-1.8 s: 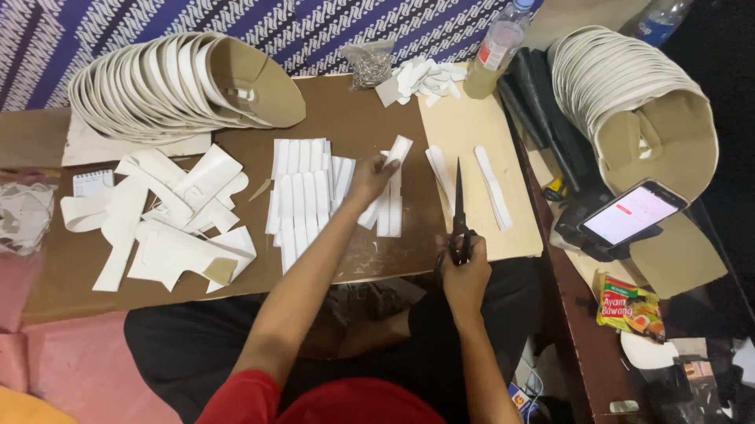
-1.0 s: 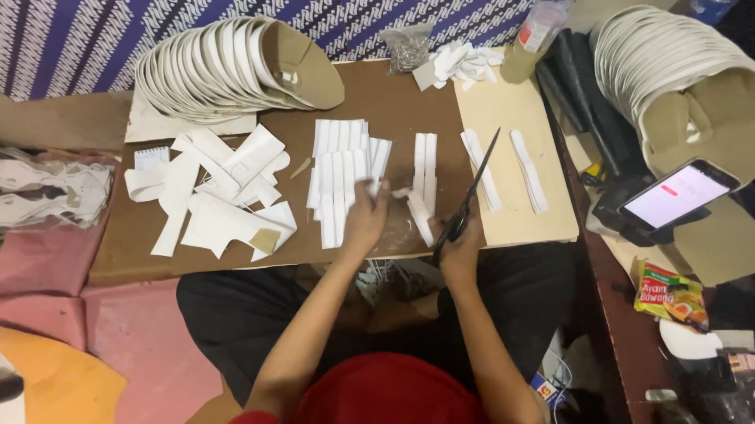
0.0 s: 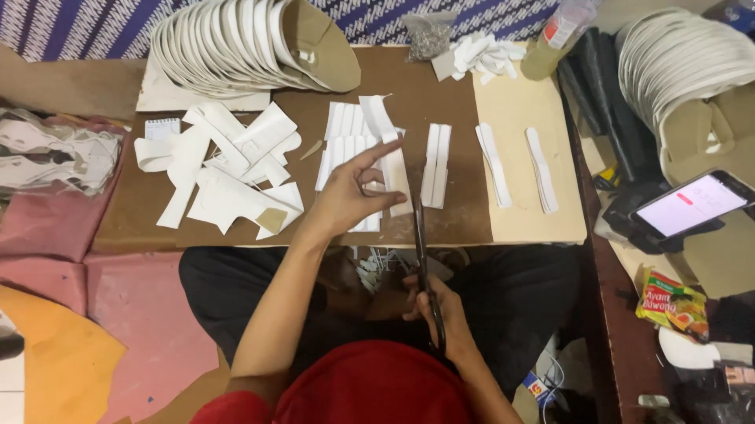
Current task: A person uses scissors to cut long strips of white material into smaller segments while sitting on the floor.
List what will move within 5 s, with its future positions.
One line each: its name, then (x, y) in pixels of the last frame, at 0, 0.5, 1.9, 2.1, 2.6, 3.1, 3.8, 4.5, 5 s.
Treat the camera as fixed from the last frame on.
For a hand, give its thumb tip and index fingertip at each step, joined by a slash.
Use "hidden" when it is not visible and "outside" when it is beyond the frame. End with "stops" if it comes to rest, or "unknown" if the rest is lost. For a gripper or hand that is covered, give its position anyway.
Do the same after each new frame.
large black scissors: (425, 277) (429, 267) (433, 270) (436, 268) (435, 269) (435, 265) (435, 263) (440, 257) (440, 257)
narrow white strip: (388, 151) (402, 162) (411, 174) (416, 180) (411, 167) (414, 175) (421, 204) (426, 213) (428, 226)
left hand: (400, 203)/(401, 143) (409, 214)/(405, 157) (417, 233)/(422, 163) (420, 238)/(426, 169) (416, 215)/(419, 152) (423, 219)/(423, 157) (424, 215)/(423, 168) (429, 225)/(428, 178) (428, 209)/(429, 163)
right hand: (418, 292)/(405, 282) (432, 289)/(408, 284) (444, 303)/(423, 306) (445, 300)/(421, 301) (444, 302)/(423, 306) (440, 298)/(426, 310) (436, 292)/(417, 242) (440, 287)/(412, 257) (443, 290)/(413, 280)

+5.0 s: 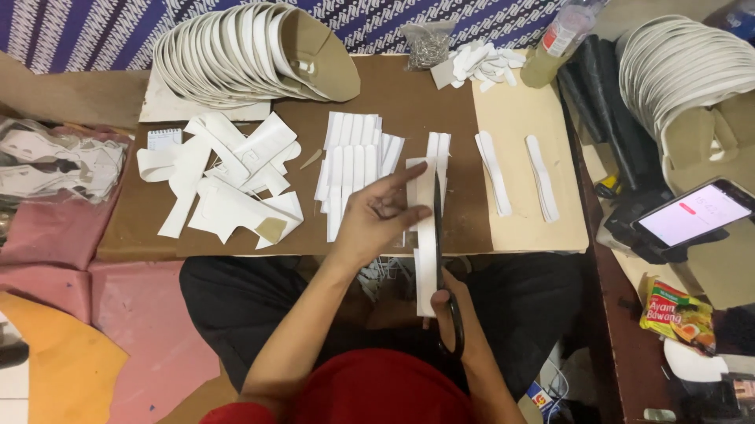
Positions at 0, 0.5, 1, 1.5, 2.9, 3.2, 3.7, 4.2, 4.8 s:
narrow white strip: (426, 233) (427, 242) (425, 247) (398, 237) (393, 222) (391, 217) (391, 215) (382, 173) (401, 183)
left hand: (426, 216)/(426, 169) (430, 224)/(428, 179) (425, 230)/(426, 185) (409, 210)/(410, 187) (422, 227)/(419, 228) (419, 231)/(414, 232) (421, 213)/(400, 168) (427, 218)/(416, 186) (423, 227)/(413, 176)
right hand: (442, 298)/(413, 286) (440, 294)/(426, 295) (435, 289)/(420, 274) (435, 299)/(423, 303) (459, 306)/(424, 285) (460, 306)/(438, 302) (464, 306)/(443, 315) (452, 301)/(419, 302) (454, 302)/(419, 296)

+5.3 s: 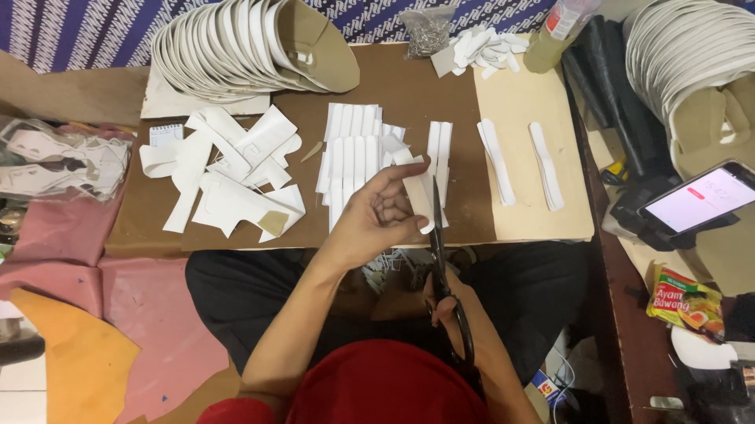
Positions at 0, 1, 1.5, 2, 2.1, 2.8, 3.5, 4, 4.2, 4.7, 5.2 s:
large black scissors: (441, 266) (439, 268) (438, 267) (439, 268) (439, 268) (460, 235) (433, 263) stops
narrow white strip: (413, 183) (413, 164) (413, 165) (416, 172) (417, 173) (404, 203) (417, 225) (416, 226) (417, 227) (422, 251) (416, 256)
left hand: (422, 227)/(427, 168) (417, 216)/(417, 167) (416, 219)/(416, 167) (422, 223)/(420, 174) (422, 224)/(421, 174) (402, 210)/(396, 175) (417, 224)/(415, 178) (419, 227)/(415, 178) (419, 229)/(415, 179) (422, 227)/(417, 175) (415, 222)/(406, 175)
right hand: (440, 300)/(423, 298) (452, 305)/(413, 293) (446, 311)/(430, 314) (445, 303)/(432, 316) (445, 304)/(430, 316) (420, 273)/(433, 262) (433, 290)/(407, 266) (434, 296)/(408, 263) (434, 302)/(408, 262) (441, 299)/(407, 263) (437, 300)/(412, 294)

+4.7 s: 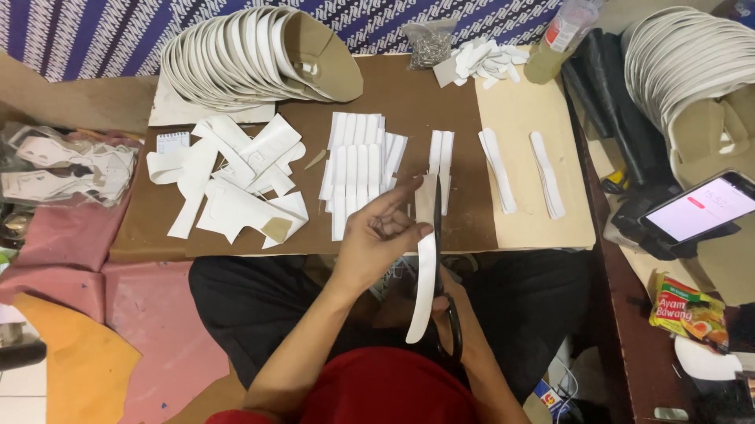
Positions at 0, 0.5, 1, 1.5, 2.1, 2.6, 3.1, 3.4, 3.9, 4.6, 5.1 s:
large black scissors: (439, 266) (436, 266) (440, 265) (439, 264) (444, 267) (446, 276) (453, 283) (470, 246) (489, 235) (511, 253) (539, 267)
narrow white strip: (426, 257) (420, 262) (426, 260) (408, 241) (411, 232) (403, 229) (411, 241) (415, 250) (422, 213) (463, 211) (505, 166)
left hand: (427, 233)/(421, 182) (419, 229)/(411, 182) (430, 221)/(431, 221) (427, 211)/(431, 222) (429, 227)/(436, 234) (424, 235)/(430, 235) (414, 238)/(393, 257) (410, 197)/(415, 173) (425, 202)/(427, 200) (459, 219)/(449, 203) (500, 181)/(493, 161)
right hand: (444, 305)/(411, 270) (440, 306)/(415, 300) (447, 303)/(408, 261) (440, 310)/(417, 288) (454, 311)/(415, 279) (459, 324)/(435, 313) (452, 324)/(461, 323) (417, 296)/(440, 273) (438, 264)/(459, 261) (470, 256)/(482, 266) (502, 269)/(506, 278)

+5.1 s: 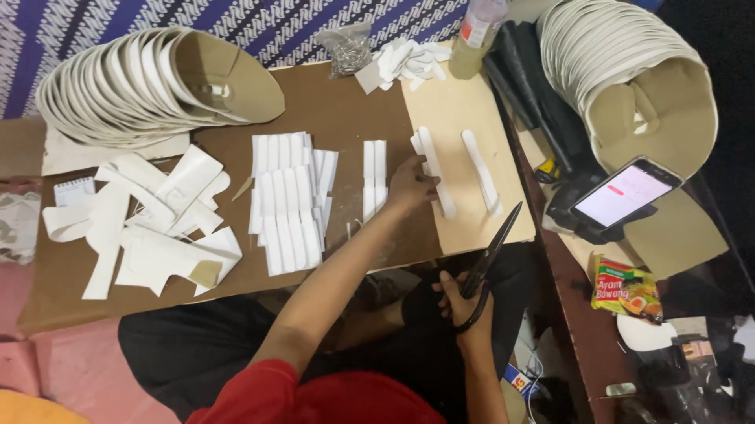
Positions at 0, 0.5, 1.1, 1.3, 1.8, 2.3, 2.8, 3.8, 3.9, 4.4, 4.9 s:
large black scissors: (480, 269) (481, 268) (467, 275) (463, 273) (435, 240) (424, 257) (472, 222) (371, 316) stops
double-width white strip: (374, 180) (374, 180) (375, 182) (363, 159) (351, 220) (330, 251) (372, 294) (314, 209) (314, 209) (317, 215) (316, 215)
left hand: (435, 181)/(427, 160) (434, 181)/(418, 173) (378, 187)/(368, 188) (363, 164)/(361, 166) (342, 222)/(340, 202) (300, 218)/(260, 175) (333, 332)/(349, 312) (341, 270)/(338, 226) (342, 271)/(339, 227) (344, 272)/(341, 227) (342, 272)/(339, 221)
right hand: (445, 276)/(451, 283) (445, 277)/(452, 284) (432, 287)/(440, 294) (429, 286)/(437, 291) (382, 265)/(402, 269) (380, 298)/(400, 289) (434, 233)/(445, 234) (379, 372)/(354, 332) (379, 374)/(358, 336) (381, 382)/(359, 342) (373, 378)/(372, 356)

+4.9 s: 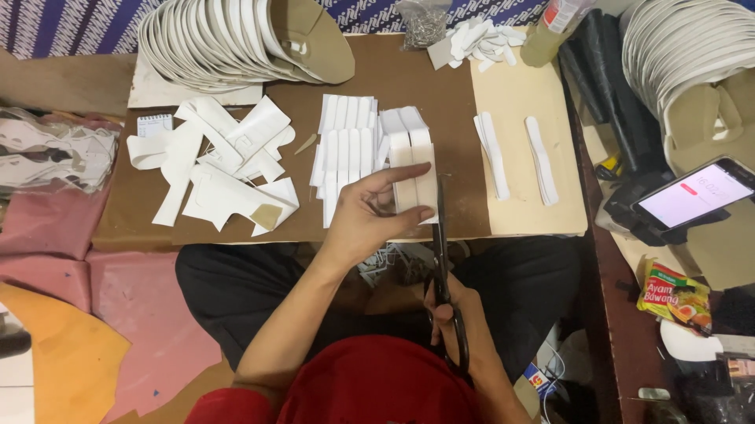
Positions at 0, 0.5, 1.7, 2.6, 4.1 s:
large black scissors: (442, 269) (445, 270) (440, 271) (456, 251) (447, 261)
double-width white strip: (412, 159) (419, 175) (410, 167) (403, 204) (421, 257)
left hand: (423, 218)/(428, 170) (436, 232)/(432, 173) (424, 220)/(419, 161) (410, 204)/(406, 157) (434, 230)/(430, 176)
right hand: (445, 315)/(430, 309) (455, 316)/(427, 304) (444, 318)/(427, 311) (426, 288)/(432, 274) (447, 310)/(412, 259)

